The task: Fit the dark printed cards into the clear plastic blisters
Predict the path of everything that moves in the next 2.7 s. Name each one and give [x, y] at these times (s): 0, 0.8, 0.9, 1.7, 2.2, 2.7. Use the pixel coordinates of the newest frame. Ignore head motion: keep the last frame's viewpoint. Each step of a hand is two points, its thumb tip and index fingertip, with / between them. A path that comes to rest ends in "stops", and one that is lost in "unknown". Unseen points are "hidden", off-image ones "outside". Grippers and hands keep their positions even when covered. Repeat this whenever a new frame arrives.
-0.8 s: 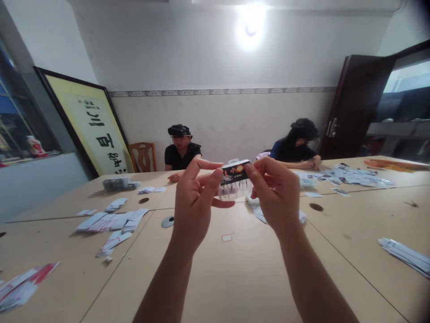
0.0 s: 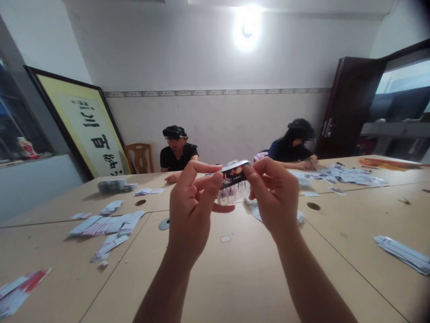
left hand: [229, 173]/[221, 176] [228, 172]/[220, 176] [228, 171]/[220, 175] [227, 170]/[219, 175] [232, 176]/[223, 178] [237, 184]/[219, 176]
right hand: [246, 167]/[251, 184] [245, 168]/[253, 184] [245, 168]/[253, 184] [252, 163]/[257, 170] [239, 168]/[251, 177] [240, 167]/[247, 177]

